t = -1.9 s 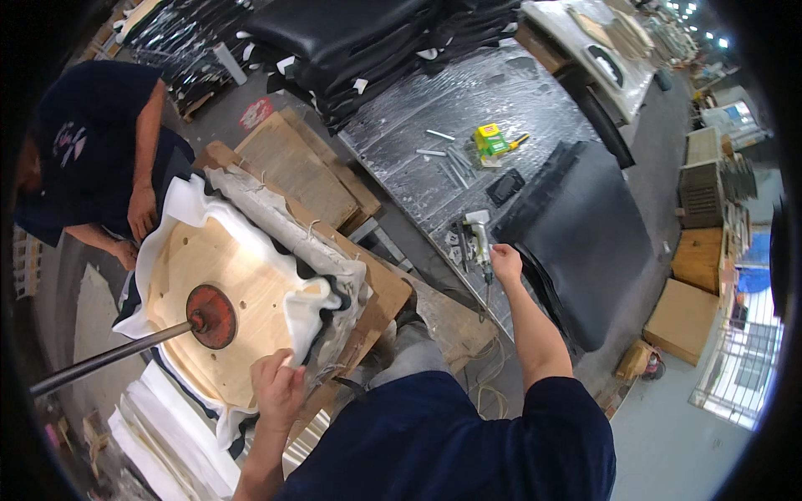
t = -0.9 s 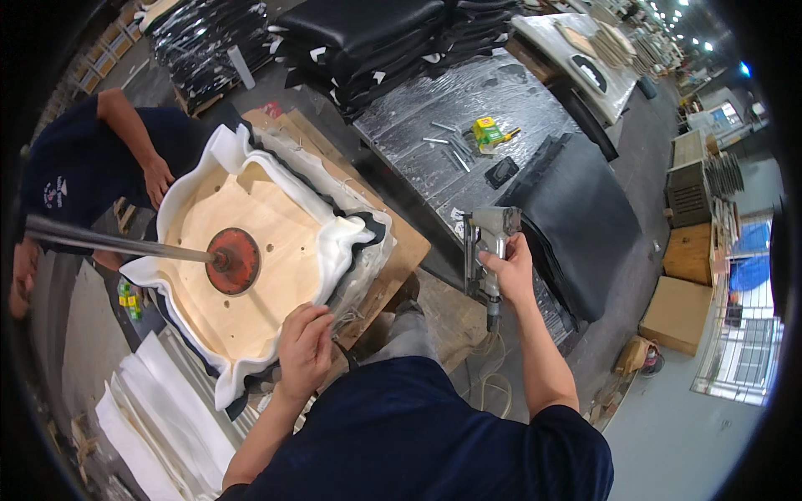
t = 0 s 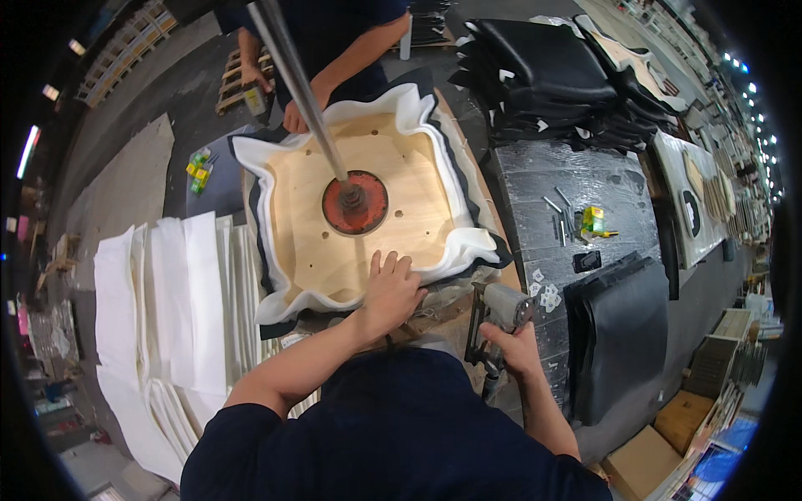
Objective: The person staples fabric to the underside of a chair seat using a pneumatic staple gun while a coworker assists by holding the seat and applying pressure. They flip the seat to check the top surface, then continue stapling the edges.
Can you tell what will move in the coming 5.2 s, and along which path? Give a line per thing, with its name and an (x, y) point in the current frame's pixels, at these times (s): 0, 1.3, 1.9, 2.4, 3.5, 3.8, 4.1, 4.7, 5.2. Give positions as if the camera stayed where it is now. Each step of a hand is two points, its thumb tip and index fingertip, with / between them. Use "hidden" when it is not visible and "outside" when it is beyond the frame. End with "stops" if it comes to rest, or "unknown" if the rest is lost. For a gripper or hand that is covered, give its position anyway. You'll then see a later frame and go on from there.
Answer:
grey pneumatic staple gun: (499, 321) (447, 277) (440, 273) (445, 267) (470, 263) (471, 263) (473, 268) (384, 304) (385, 303)
plywood chair seat with foam and black cover: (361, 207) (357, 213) (360, 215) (361, 213) (346, 214) (349, 213) (353, 215) (354, 222) (356, 223)
left hand: (421, 292)/(413, 282) (421, 279)/(416, 273) (422, 271)/(422, 270) (421, 267)/(421, 265) (370, 326)/(364, 314) (381, 322)/(373, 312) (374, 305)/(368, 302) stops
right hand: (482, 327)/(488, 309) (435, 282)/(442, 279) (431, 279)/(436, 278) (435, 280)/(441, 275) (451, 275)/(463, 264) (452, 272)/(469, 252) (454, 285)/(464, 277) (381, 314)/(388, 314) (378, 316)/(386, 306)

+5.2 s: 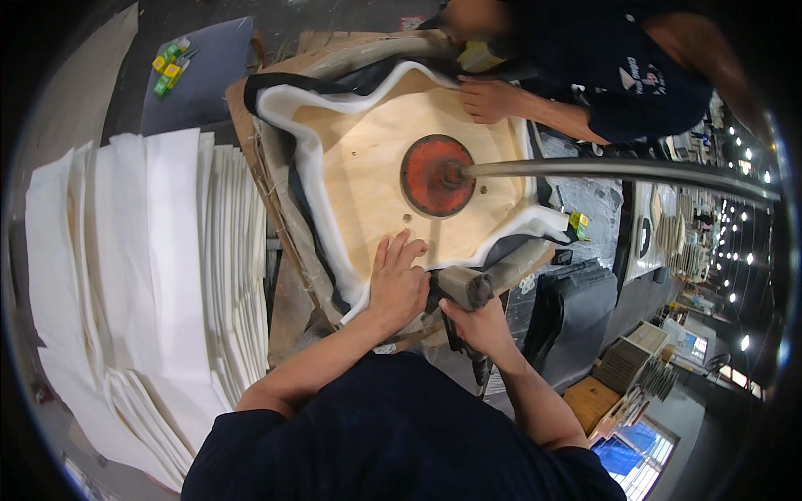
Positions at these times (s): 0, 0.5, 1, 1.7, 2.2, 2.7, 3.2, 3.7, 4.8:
grey pneumatic staple gun: (464, 298) (517, 305) (520, 257) (515, 249) (512, 259) (511, 263) (504, 259) (505, 270) (492, 273)
left hand: (424, 279)/(418, 277) (473, 265)/(466, 253) (482, 250)/(473, 246) (482, 250)/(474, 245) (478, 255)/(471, 252) (475, 257)/(465, 254) (468, 261)/(460, 254) (469, 261)/(459, 255) (459, 268)/(452, 259)
right hand: (440, 304)/(444, 292) (504, 302)/(507, 290) (504, 261)/(505, 257) (499, 259)/(505, 255) (496, 270)/(503, 269) (497, 271)/(501, 268) (489, 269)/(493, 261) (490, 277)/(489, 267) (477, 281)/(480, 270)

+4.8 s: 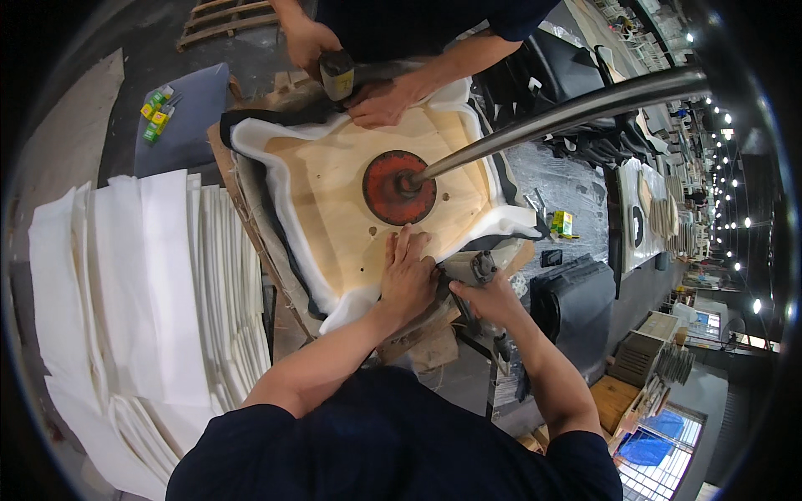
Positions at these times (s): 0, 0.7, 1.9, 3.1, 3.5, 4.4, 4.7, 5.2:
grey pneumatic staple gun: (467, 277) (462, 280) (462, 290) (446, 297) (453, 296) (454, 331) (448, 320) (446, 310)
plywood chair seat with foam and black cover: (383, 198) (382, 201) (379, 203) (370, 205) (369, 206) (401, 221) (482, 293) (434, 287)
left hand: (436, 277)/(429, 270) (430, 275)/(425, 268) (415, 276)/(413, 275) (410, 286)/(399, 241) (403, 285)/(397, 240) (407, 322)/(416, 293) (389, 315)/(392, 289) (316, 293)/(297, 266)
right hand: (452, 286)/(455, 275) (446, 290)/(451, 282) (443, 297)/(448, 294) (428, 300)/(431, 296) (430, 299)/(433, 289) (437, 327)/(442, 321) (430, 322)/(437, 312) (423, 319)/(440, 291)

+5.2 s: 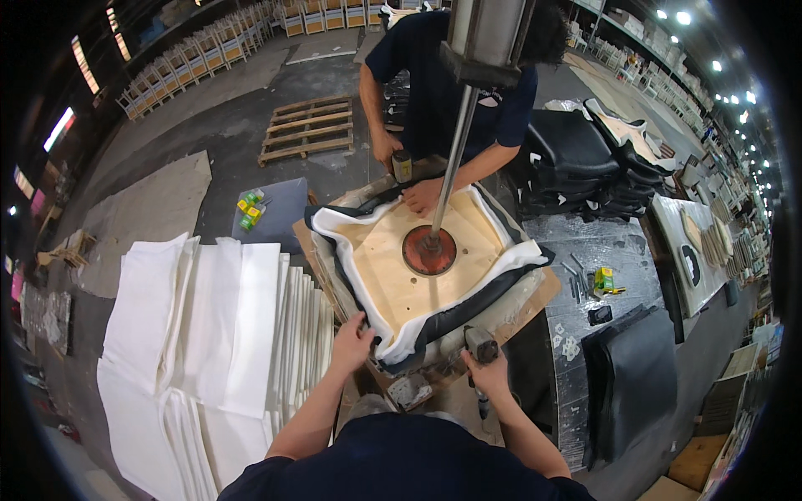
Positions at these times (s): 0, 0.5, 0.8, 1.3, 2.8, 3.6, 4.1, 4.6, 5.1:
grey pneumatic staple gun: (481, 348) (480, 349) (457, 343) (461, 346) (399, 317) (398, 330) (426, 341) (491, 314) (505, 354)
plywood chair seat with foam and black cover: (421, 261) (408, 263) (391, 263) (391, 263) (398, 253) (397, 232) (391, 236) (391, 245) (375, 232)
left hand: (371, 329)/(359, 311) (380, 331)/(370, 310) (366, 316)/(367, 299) (213, 196)/(212, 59) unknown
right hand: (460, 354)/(477, 335) (459, 351)/(470, 343) (438, 347)/(453, 331) (444, 349)/(461, 332) (401, 332)/(398, 296) (402, 348)/(411, 309) (430, 355)/(439, 320) (488, 325)/(494, 290) (484, 358)/(502, 333)

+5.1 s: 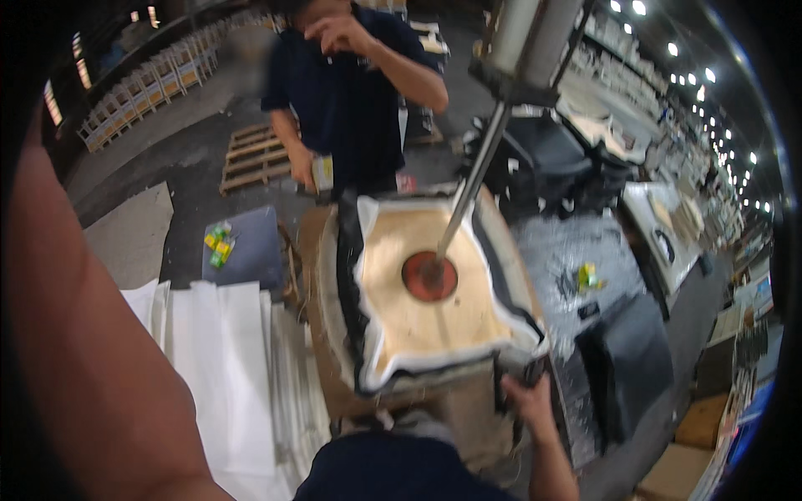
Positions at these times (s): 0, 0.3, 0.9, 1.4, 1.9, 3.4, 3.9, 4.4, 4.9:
grey pneumatic staple gun: (519, 369) (517, 383) (509, 377) (517, 360) (514, 347) (513, 344) (510, 345) (507, 335) (500, 353)
plywood chair seat with foam and black cover: (426, 286) (524, 269) (431, 285) (427, 291) (430, 293) (433, 293) stops
left hand: (291, 282)/(299, 121) (457, 264)/(458, 186) (483, 356)/(478, 347) (484, 345)/(478, 343) (487, 346)/(483, 341) (487, 342)/(485, 338) (461, 362)/(456, 354) (441, 373)/(433, 364) (444, 359)/(438, 357)
right hand: (500, 377)/(512, 350) (501, 386)/(513, 367) (492, 382)/(507, 360) (504, 360)/(504, 357) (500, 347)/(504, 349) (500, 344)/(503, 346) (493, 346)/(499, 350) (489, 345)/(501, 334) (484, 355)/(488, 353)

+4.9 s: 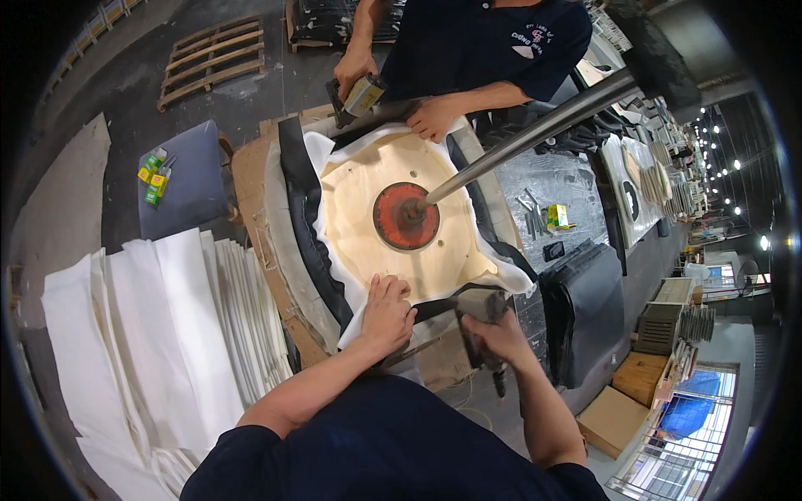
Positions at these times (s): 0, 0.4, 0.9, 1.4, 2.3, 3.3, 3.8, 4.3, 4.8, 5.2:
grey pneumatic staple gun: (480, 314) (450, 324) (442, 318) (492, 319) (489, 296) (473, 301) (472, 306) (465, 309) stops
left hand: (415, 313)/(408, 309) (416, 313)/(410, 309) (414, 313)/(409, 308) (455, 302)/(451, 287) (453, 300)/(445, 293) (445, 301)/(440, 291) (438, 301)/(433, 291) (429, 300)/(428, 290) (428, 307)/(419, 260) (418, 306)/(421, 263)
right hand: (464, 317)/(466, 311) (432, 326)/(436, 326) (423, 323)/(426, 313) (477, 319)/(480, 314) (474, 300)/(479, 299) (460, 308)/(465, 296) (454, 310)/(458, 302) (447, 312)/(452, 311) (444, 315)/(449, 314) (443, 317)/(448, 315)

